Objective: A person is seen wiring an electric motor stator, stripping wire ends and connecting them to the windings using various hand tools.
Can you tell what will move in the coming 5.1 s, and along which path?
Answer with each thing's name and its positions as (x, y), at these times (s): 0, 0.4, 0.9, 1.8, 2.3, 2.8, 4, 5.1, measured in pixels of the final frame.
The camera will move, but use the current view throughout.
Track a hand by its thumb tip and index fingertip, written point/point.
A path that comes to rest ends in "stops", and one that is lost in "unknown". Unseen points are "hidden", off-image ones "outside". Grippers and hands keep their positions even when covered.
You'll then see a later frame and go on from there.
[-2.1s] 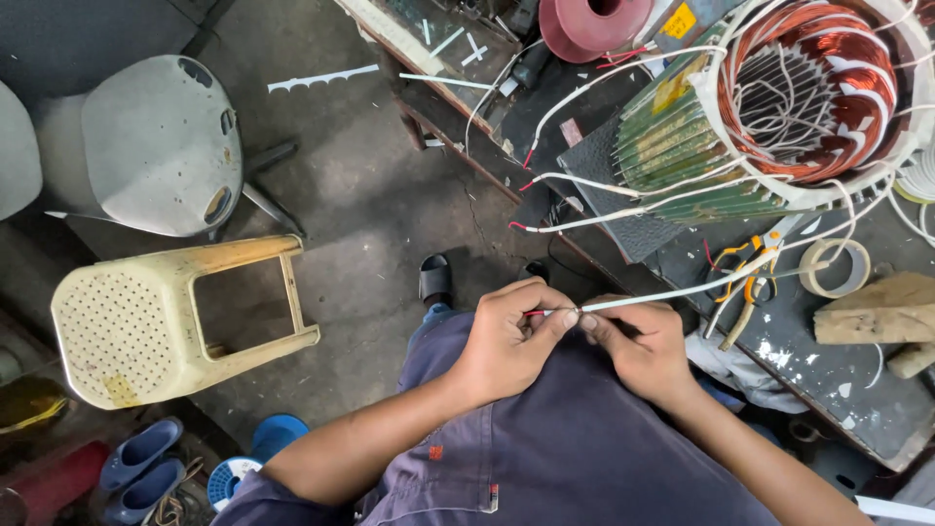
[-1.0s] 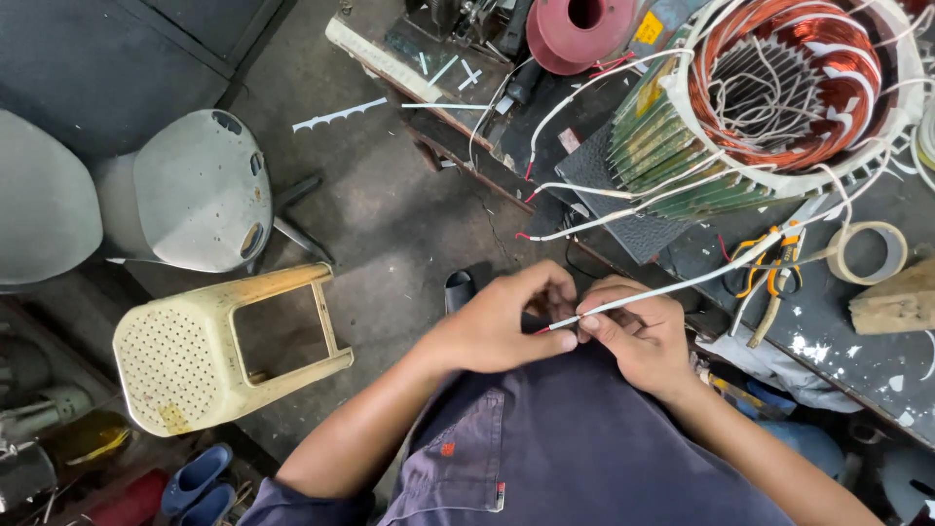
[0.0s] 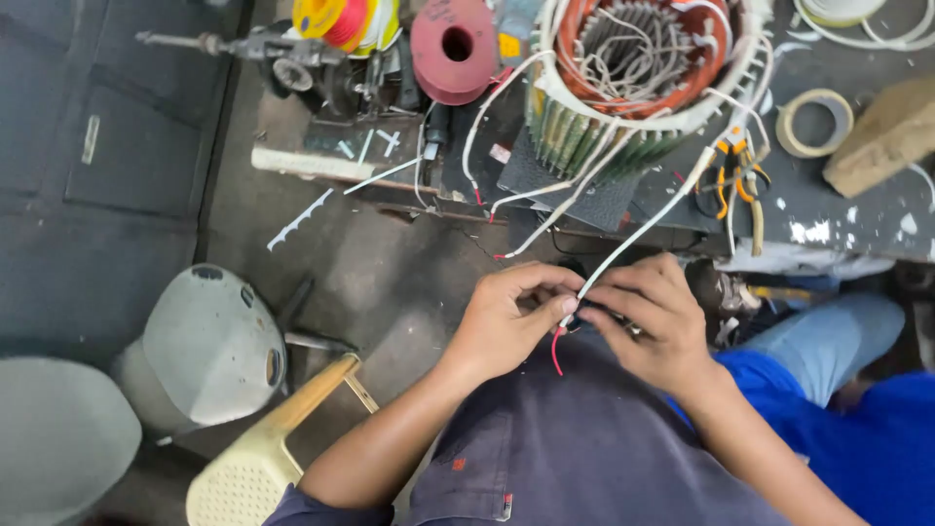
white sleeved lead wire with red tip: (643, 229) (663, 245) (660, 245) (634, 243) (632, 241) (655, 242) (626, 245) (649, 244)
left hand: (571, 299)/(581, 283) (597, 320)/(606, 301) (592, 325)/(605, 311) (601, 317)/(608, 318) (595, 313)/(601, 300) (585, 321)/(601, 305) (592, 322)/(600, 299) (603, 321)/(614, 302)
right hand: (584, 306)/(585, 292) (609, 317)/(601, 317) (605, 316)/(599, 320) (675, 305)/(674, 307) (611, 317)/(603, 314) (594, 318)/(600, 337) (604, 323)/(598, 311) (618, 319)/(616, 324)

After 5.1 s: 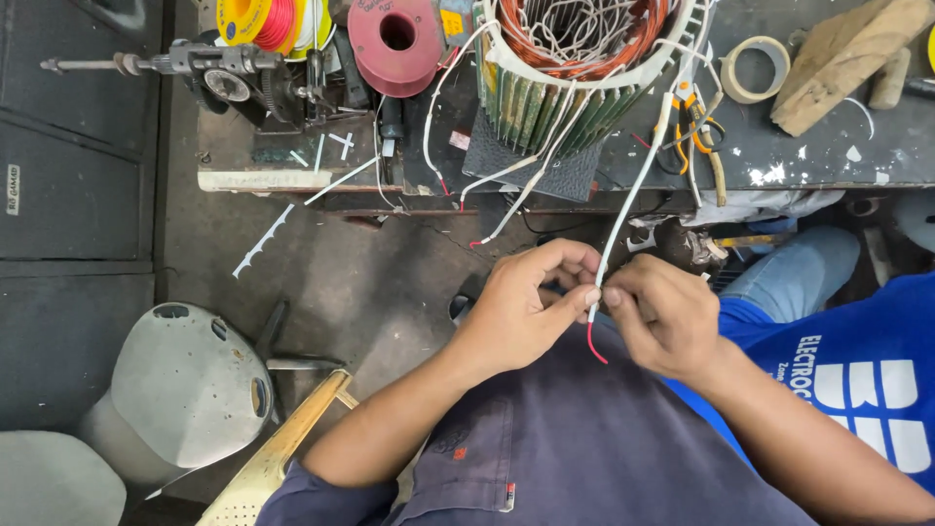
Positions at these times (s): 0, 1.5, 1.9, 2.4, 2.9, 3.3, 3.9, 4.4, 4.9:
white sleeved lead wire with red tip: (627, 205) (633, 199) (638, 201) (641, 204) (641, 203) (644, 207) (640, 196) (628, 198) (605, 221)
pliers with cream handles: (701, 143) (701, 143) (701, 143) (701, 143) (701, 143) (701, 143) (702, 137) (803, 206) (866, 295)
left hand: (593, 289)/(601, 267) (599, 288)/(607, 266) (603, 288)/(612, 266) (610, 298)/(618, 275) (605, 292)/(612, 270) (613, 297)/(622, 274) (603, 323)/(609, 292) (589, 324)/(596, 286) (588, 330)/(591, 284)
right hand: (607, 285)/(605, 291) (614, 284)/(610, 290) (627, 286)/(627, 276) (626, 297)/(627, 300) (635, 296)/(635, 290) (631, 290)/(629, 307) (686, 197)/(713, 170) (739, 273)/(755, 259) (821, 332)/(827, 320)

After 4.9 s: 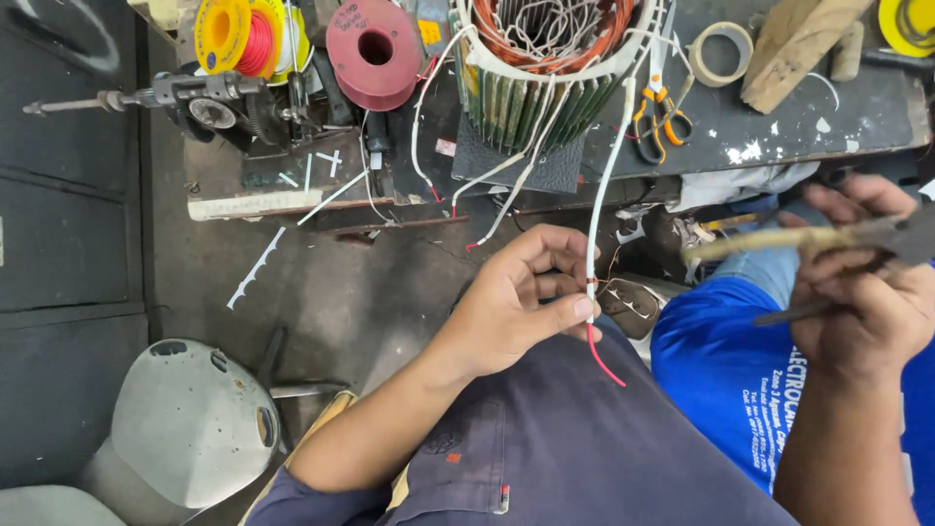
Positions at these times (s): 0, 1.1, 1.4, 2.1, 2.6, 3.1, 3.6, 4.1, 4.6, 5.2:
white sleeved lead wire with red tip: (599, 200) (591, 201) (586, 197) (588, 203) (607, 200) (591, 181) (594, 167) (594, 197) (609, 203) (629, 210)
pliers with cream handles: (855, 245) (708, 276) (699, 278) (679, 273) (683, 283) (776, 129) (729, 93) stops
left hand: (594, 307)/(592, 263) (585, 305)/(587, 254) (580, 302)/(583, 250) (563, 291)/(574, 250) (552, 289)/(579, 258) (569, 270)/(574, 249) (566, 262)/(563, 257) (566, 295)/(573, 261) (599, 300)/(592, 288) (614, 305)/(615, 290)
right hand: (817, 288)/(822, 275) (788, 291)/(802, 277) (792, 300)/(788, 276) (790, 295)/(735, 281) (790, 312)/(779, 317) (781, 164)/(780, 148) (658, 135)/(655, 125) (586, 290)/(577, 291) (606, 297)/(607, 305) (624, 295)/(634, 320)

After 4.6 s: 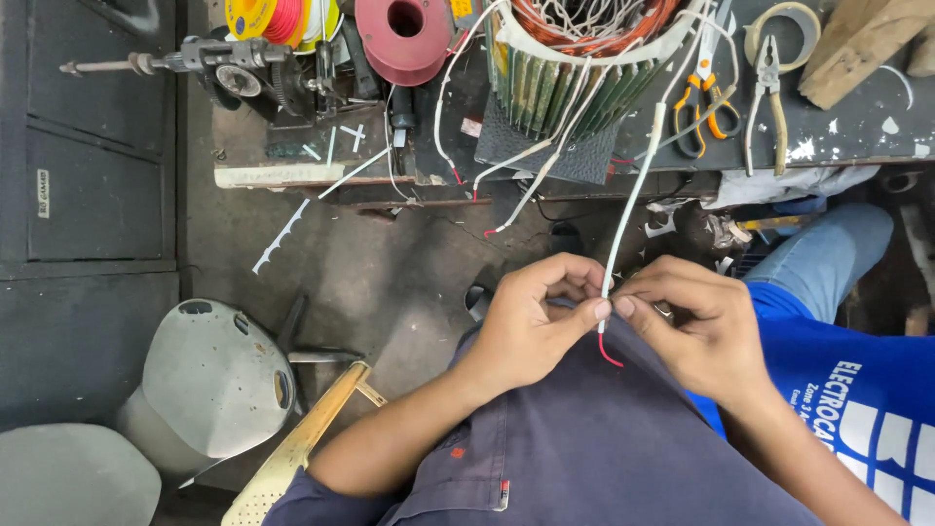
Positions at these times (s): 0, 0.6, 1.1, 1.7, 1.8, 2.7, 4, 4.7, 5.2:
white sleeved lead wire with red tip: (630, 202) (651, 211) (648, 205) (650, 195) (653, 194) (658, 184) (670, 196) (677, 194) (696, 202)
orange and black scissors: (703, 80) (703, 80) (703, 80) (703, 80) (703, 80) (703, 80) (710, 106) (725, 323) (704, 358)
left hand: (609, 304)/(602, 291) (625, 311)/(627, 294) (631, 309)/(629, 290) (621, 293)/(624, 273) (626, 295)/(627, 274) (622, 290)/(625, 274) (657, 315)/(652, 279) (674, 292)/(676, 267) (687, 311)/(681, 286)
right hand: (617, 301)/(617, 309) (638, 299)/(645, 326) (650, 311)/(656, 299) (664, 292)/(661, 282) (657, 298)/(654, 287) (642, 295)/(650, 258) (698, 164)/(735, 128) (685, 372)/(689, 335) (707, 452)/(673, 364)

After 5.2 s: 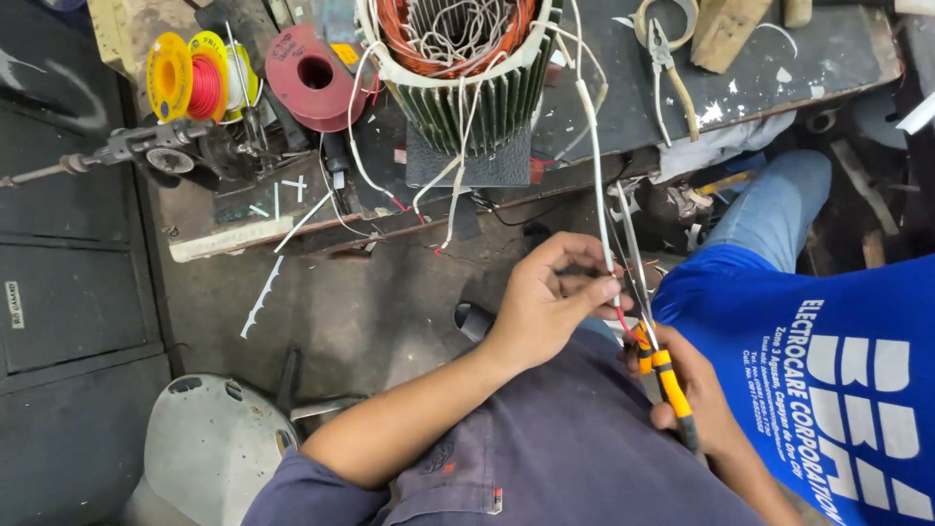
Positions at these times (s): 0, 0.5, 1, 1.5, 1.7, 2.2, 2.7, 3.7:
white sleeved lead wire with red tip: (598, 183) (603, 183) (564, 194) (473, 211) (470, 209) (470, 197) (464, 192) (476, 190)
orange and black scissors: (646, 324) (642, 317) (660, 149) (575, 125) stops
left hand: (614, 284)/(604, 262) (622, 286)/(610, 262) (567, 310)/(560, 264) (454, 323)/(453, 305) (435, 317)/(438, 300) (433, 307)/(436, 287) (423, 291)/(421, 283) (421, 281)/(428, 290)
right hand: (664, 414)/(629, 337) (652, 396)/(620, 326) (649, 185)/(679, 168) (582, 180)/(577, 169) (463, 318)/(439, 275) (454, 281)/(444, 273) (449, 256)/(443, 266) (457, 266)/(444, 259)

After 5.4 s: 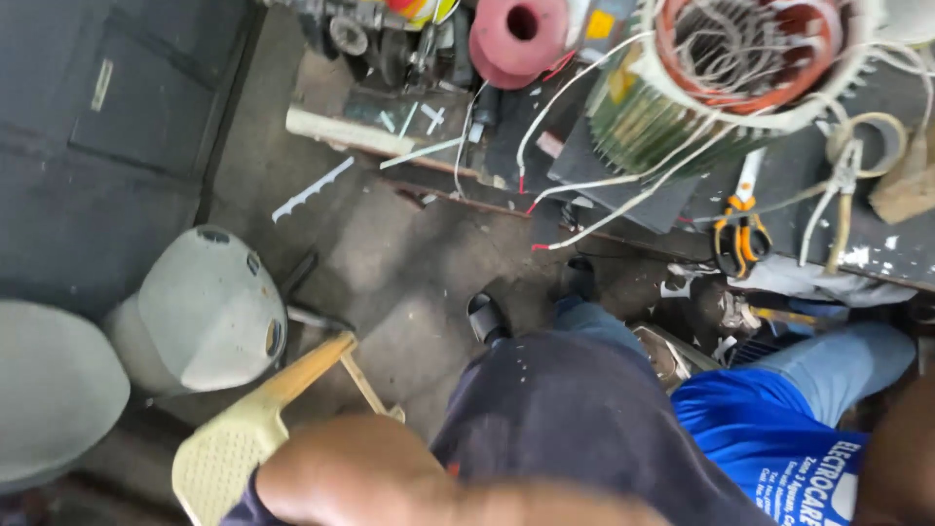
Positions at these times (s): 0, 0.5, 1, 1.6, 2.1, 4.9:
orange and black scissors: (742, 207) (742, 207) (742, 207) (765, 208) (747, 201) outside
pink spool of copper wire: (519, 34) (519, 34) (519, 34) (519, 34) (532, 112) outside
left hand: (848, 511)/(867, 464) outside (482, 76)/(475, 47) (428, 112)/(436, 109) (496, 78)/(494, 94) unknown

